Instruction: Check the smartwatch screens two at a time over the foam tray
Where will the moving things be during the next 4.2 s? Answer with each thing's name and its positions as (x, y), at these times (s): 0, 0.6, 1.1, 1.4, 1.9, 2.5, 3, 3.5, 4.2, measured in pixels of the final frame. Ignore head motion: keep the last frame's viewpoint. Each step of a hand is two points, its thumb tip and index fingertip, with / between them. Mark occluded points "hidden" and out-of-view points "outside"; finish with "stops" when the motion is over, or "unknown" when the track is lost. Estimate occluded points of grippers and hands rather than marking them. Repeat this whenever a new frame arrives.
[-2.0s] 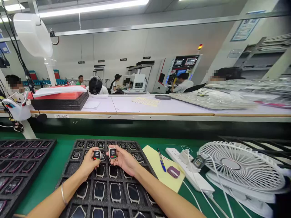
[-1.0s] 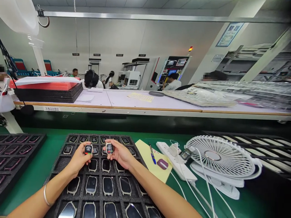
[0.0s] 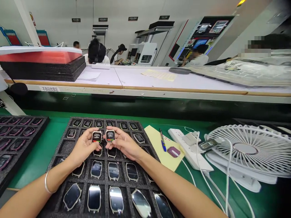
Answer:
silver square smartwatch: (97, 137) (99, 137) (100, 138) (99, 138) (99, 137) (98, 124) (94, 110) (94, 122) (93, 125)
silver square smartwatch: (110, 136) (112, 136) (114, 136) (113, 136) (112, 135) (115, 123) (117, 111) (113, 122) (113, 126)
left hand: (101, 143)/(99, 129) (102, 142)/(100, 131) (101, 141)/(101, 132) (100, 141)/(101, 132) (101, 142)/(100, 128) (99, 127)/(99, 113) (102, 121)/(96, 97) (100, 130)/(96, 109) (96, 129)/(95, 114)
right hand: (111, 143)/(107, 129) (111, 142)/(108, 130) (111, 139)/(110, 131) (112, 141)/(110, 131) (113, 133)/(109, 127) (117, 115)/(112, 115) (115, 121)/(113, 99) (114, 129)/(109, 111) (111, 128)/(108, 114)

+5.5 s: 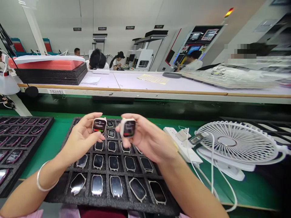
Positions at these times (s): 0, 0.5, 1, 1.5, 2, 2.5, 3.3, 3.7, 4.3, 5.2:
silver square smartwatch: (100, 126) (101, 127) (102, 130) stops
silver square smartwatch: (129, 128) (114, 127) (114, 129) stops
left hand: (102, 133)/(100, 116) (105, 133)/(102, 120) (105, 131)/(103, 123) (105, 129)/(104, 127) (106, 132)/(103, 125) stops
right hand: (138, 124)/(126, 123) (114, 132)/(110, 119) (113, 130)/(111, 122) (113, 127)/(110, 126) (112, 131)/(110, 125) (112, 134)/(111, 124) (112, 134)/(111, 125) (112, 131)/(112, 125) (111, 136)/(112, 125) (114, 128)/(111, 123)

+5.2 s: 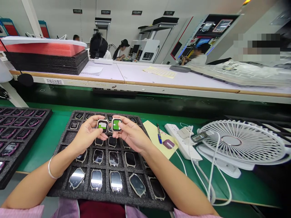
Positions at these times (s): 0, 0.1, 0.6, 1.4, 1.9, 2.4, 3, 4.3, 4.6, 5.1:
silver square smartwatch: (103, 126) (102, 125) (102, 126) (103, 126) (103, 127) (99, 126) (72, 136) hidden (73, 136) (73, 136)
silver square smartwatch: (117, 125) (115, 124) (115, 125) (119, 126) (118, 127) (114, 127) (84, 136) hidden hidden hidden
silver square smartwatch: (99, 141) (99, 141) (99, 141) (99, 141) (99, 141) (99, 141) hidden (102, 126) (98, 126) (97, 130)
silver square smartwatch: (112, 141) (112, 141) (112, 141) (112, 141) (112, 141) (112, 141) hidden (115, 127) (108, 128) (109, 132)
left hand: (105, 130)/(103, 118) (105, 129)/(103, 118) (104, 130)/(103, 119) (105, 130)/(104, 119) (102, 125)/(104, 119) (106, 132)/(103, 120) (73, 141)/(74, 131) (105, 124)/(102, 124) (106, 128)/(102, 125) (102, 133)/(101, 125)
right hand: (117, 123)/(113, 118) (116, 127)/(112, 116) (116, 127)/(112, 117) (115, 128)/(115, 121) (116, 127)/(115, 121) (116, 128)/(110, 119) (83, 144)/(83, 133) (110, 126)/(111, 125) (109, 129)/(105, 124) (113, 133)/(106, 124)

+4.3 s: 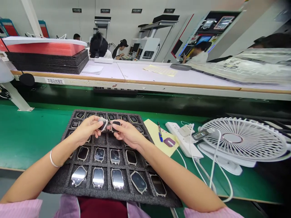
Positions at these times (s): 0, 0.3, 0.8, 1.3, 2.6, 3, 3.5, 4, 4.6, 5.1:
silver square smartwatch: (103, 125) (99, 125) (98, 128) (98, 129) (98, 130) (98, 130) (98, 130) (99, 131) (101, 129) (103, 130)
silver square smartwatch: (116, 126) (109, 127) (111, 129) (111, 130) (111, 130) (111, 130) (111, 130) (111, 132) (114, 128) (114, 129)
left hand: (106, 123)/(103, 123) (107, 127)/(103, 124) (103, 132)/(102, 124) (103, 133)/(103, 125) (104, 134)/(103, 125) (104, 134)/(104, 125) (104, 134)/(104, 125) (104, 134)/(104, 127) (101, 122)/(102, 122) (104, 132)/(103, 126)
right hand: (111, 124)/(112, 124) (110, 127)/(106, 123) (114, 131)/(107, 123) (115, 132)/(109, 125) (115, 132)/(108, 126) (115, 132)/(108, 126) (115, 132)/(108, 125) (115, 133)/(109, 127) (116, 125)/(111, 123) (113, 134)/(111, 124)

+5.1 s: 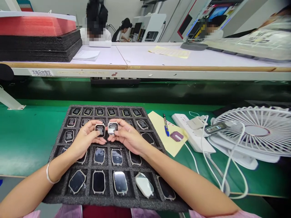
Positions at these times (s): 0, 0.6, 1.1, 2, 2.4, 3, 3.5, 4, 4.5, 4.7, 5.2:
silver square smartwatch: (100, 130) (100, 131) (100, 131) (95, 131) stops

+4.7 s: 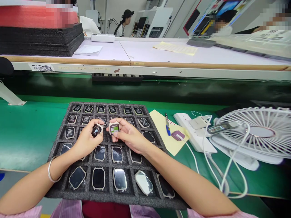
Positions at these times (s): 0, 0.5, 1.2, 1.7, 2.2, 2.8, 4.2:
silver square smartwatch: (97, 130) (97, 128) (102, 128) stops
left hand: (102, 133)/(103, 124) (104, 131)/(102, 121) (103, 129)/(102, 121) (104, 130)/(102, 123) (105, 134)/(102, 123) (102, 127)/(104, 124) (104, 132)/(103, 123)

